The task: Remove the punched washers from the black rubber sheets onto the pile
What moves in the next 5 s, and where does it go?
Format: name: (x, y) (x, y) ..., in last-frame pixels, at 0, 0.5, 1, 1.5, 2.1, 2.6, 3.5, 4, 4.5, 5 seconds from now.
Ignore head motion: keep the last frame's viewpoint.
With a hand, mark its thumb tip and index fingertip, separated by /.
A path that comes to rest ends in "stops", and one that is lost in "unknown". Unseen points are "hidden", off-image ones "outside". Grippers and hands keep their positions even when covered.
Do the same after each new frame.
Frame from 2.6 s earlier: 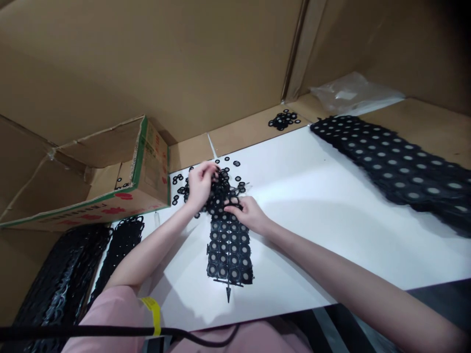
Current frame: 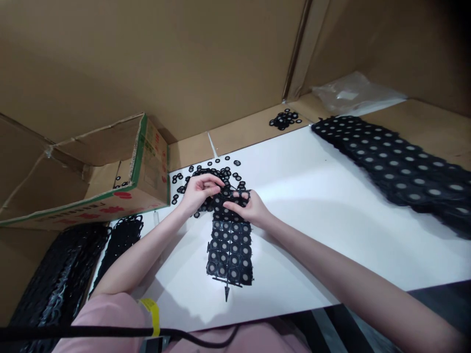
black punched rubber sheet: (230, 236) (231, 236) (230, 235) (228, 226) (230, 228) stops
left hand: (221, 188)/(222, 186) (229, 195)/(229, 193) (211, 171)/(214, 169) (220, 178)/(225, 177) (239, 192)/(243, 195) (208, 161)/(214, 162) (224, 192)/(233, 194) (224, 191)/(229, 193) (225, 197)/(227, 194) (228, 197)/(228, 196)
right hand: (222, 204)/(231, 202) (223, 204)/(230, 203) (223, 206)/(229, 201) (224, 203)/(225, 202) (226, 203)/(238, 210) (226, 203)/(224, 202) (224, 204)/(232, 197) stops

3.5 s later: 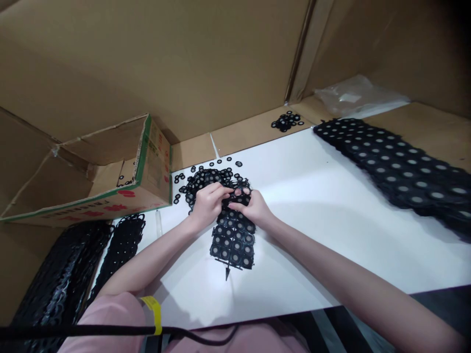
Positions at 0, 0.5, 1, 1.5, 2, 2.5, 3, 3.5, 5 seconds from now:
left hand: (226, 192)/(234, 194) (226, 191)/(231, 193) (227, 197)/(229, 194) (230, 197)/(229, 196) (223, 190)/(225, 193) (227, 195)/(228, 196) (223, 191)/(227, 197) (210, 171)/(213, 170) (231, 182)/(233, 189)
right hand: (225, 204)/(234, 197) (229, 204)/(236, 196) (228, 204)/(234, 197) (228, 205)/(234, 198) (226, 205)/(232, 197) (226, 206)/(233, 197) (224, 207)/(235, 199) (227, 204)/(232, 197) (235, 206)/(236, 171)

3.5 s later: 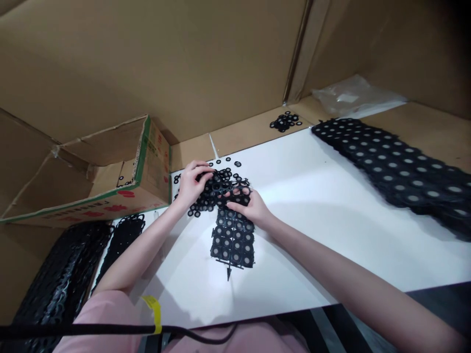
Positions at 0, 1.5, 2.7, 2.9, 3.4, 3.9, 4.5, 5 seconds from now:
black punched rubber sheet: (233, 224) (235, 220) (235, 219) (235, 219) (236, 219) (232, 215) stops
left hand: (209, 171)/(211, 171) (230, 182)/(231, 189) (226, 194)/(230, 198) (223, 190)/(230, 195) (205, 168)/(213, 171) (223, 189)/(226, 191) (235, 195)/(239, 199) (236, 193)/(237, 201)
right hand: (225, 204)/(231, 196) (233, 206)/(234, 171) (226, 207)/(229, 173) (227, 207)/(229, 173) (224, 208)/(231, 173) (227, 206)/(234, 171) (233, 206)/(235, 170) (236, 207)/(233, 172)

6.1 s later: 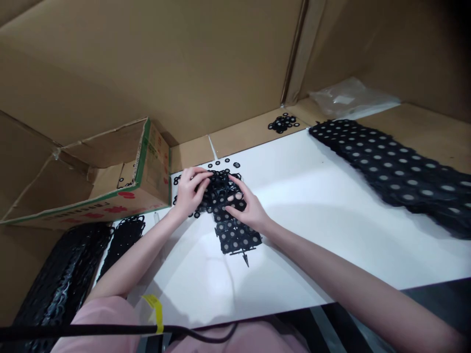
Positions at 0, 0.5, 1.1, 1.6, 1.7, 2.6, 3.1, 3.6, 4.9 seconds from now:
black punched rubber sheet: (233, 216) (235, 216) (236, 213) (233, 213) (233, 212) (230, 204) (232, 208) (230, 208) (235, 208)
left hand: (210, 182)/(215, 178) (225, 199)/(232, 200) (227, 196)/(231, 198) (206, 173)/(213, 176) (204, 172)/(211, 174) (226, 188)/(227, 191) (237, 195)/(237, 202) (220, 175)/(223, 182) (227, 191)/(232, 194)

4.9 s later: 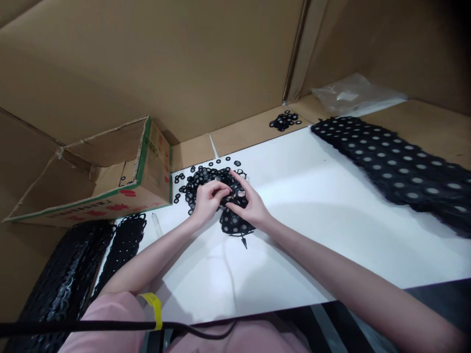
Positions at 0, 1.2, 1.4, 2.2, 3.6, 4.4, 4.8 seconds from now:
left hand: (228, 189)/(232, 192) (206, 166)/(210, 168) (214, 175)/(216, 171) (234, 196)/(238, 191) (207, 169)/(212, 169) (234, 194)/(237, 194) (229, 189)/(233, 191)

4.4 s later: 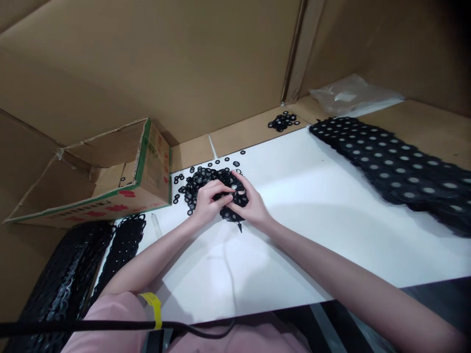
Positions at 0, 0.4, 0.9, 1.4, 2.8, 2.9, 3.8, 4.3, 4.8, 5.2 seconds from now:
left hand: (232, 195)/(235, 194) (228, 190)/(231, 191) (210, 169)/(215, 171) (226, 187)/(230, 189) (233, 190)/(232, 194) (230, 184)/(230, 189) (229, 194)/(232, 190) (231, 183)/(230, 193) (232, 199)/(237, 186) (233, 190)/(239, 192)

